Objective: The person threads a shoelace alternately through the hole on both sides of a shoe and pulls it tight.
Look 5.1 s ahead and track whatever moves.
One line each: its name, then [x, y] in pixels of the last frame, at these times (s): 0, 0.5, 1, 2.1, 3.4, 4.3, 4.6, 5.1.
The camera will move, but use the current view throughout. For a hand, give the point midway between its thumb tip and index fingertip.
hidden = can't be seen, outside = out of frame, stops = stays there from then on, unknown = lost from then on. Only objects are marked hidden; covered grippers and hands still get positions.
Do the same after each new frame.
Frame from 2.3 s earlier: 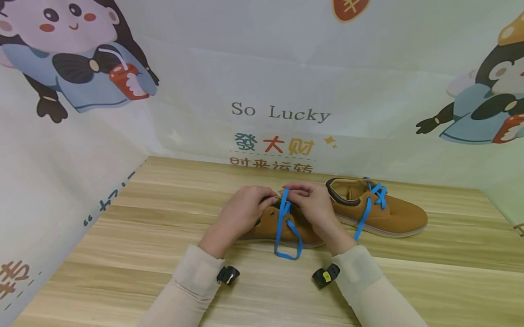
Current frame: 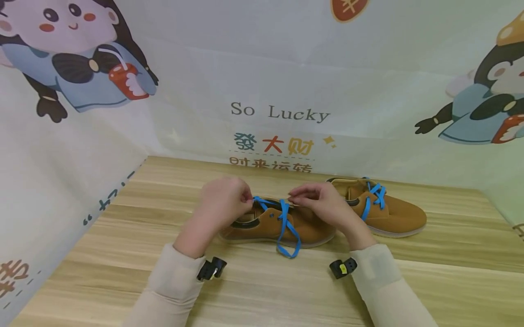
blue shoelace: [284, 218] [285, 217] [282, 210] [238, 203] [260, 205] [270, 192] [271, 195] [271, 199]
left hand: [244, 201] [230, 200] [205, 202] [151, 222] [223, 203] [267, 197] [266, 200] [261, 208]
right hand: [283, 195] [281, 204] [280, 204] [282, 202] [282, 204] [268, 213] stops

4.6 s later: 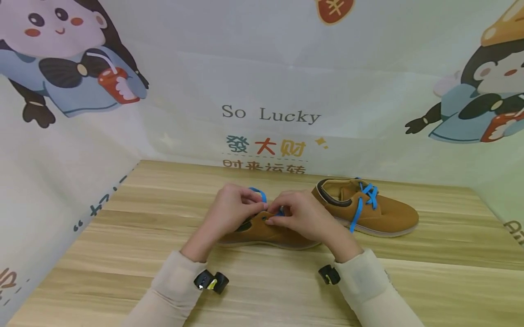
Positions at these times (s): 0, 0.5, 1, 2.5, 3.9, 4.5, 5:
blue shoelace: [264, 197] [264, 202] [264, 207] [261, 225] [249, 240] [247, 238] [254, 235]
left hand: [259, 202] [253, 210] [249, 212] [251, 217] [251, 215] [251, 214] [250, 205]
right hand: [261, 215] [262, 215] [258, 228] [246, 249] [223, 290] [232, 271] [244, 251]

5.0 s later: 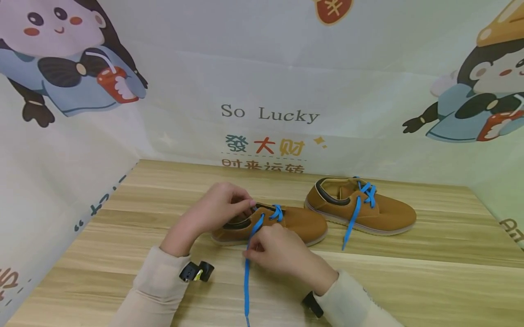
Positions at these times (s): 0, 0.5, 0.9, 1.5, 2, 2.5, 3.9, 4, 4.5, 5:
left hand: [249, 204] [238, 183] [236, 197] [246, 197] [243, 187] [244, 177] [254, 206] stops
right hand: [243, 250] [254, 230] [271, 211] [282, 196] [275, 198] [267, 200] [263, 199] stops

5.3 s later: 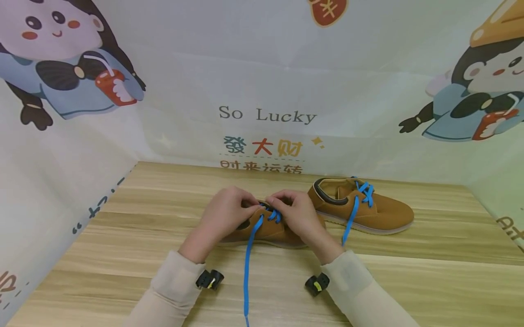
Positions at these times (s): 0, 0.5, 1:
right hand: [261, 197] [268, 187] [262, 194]

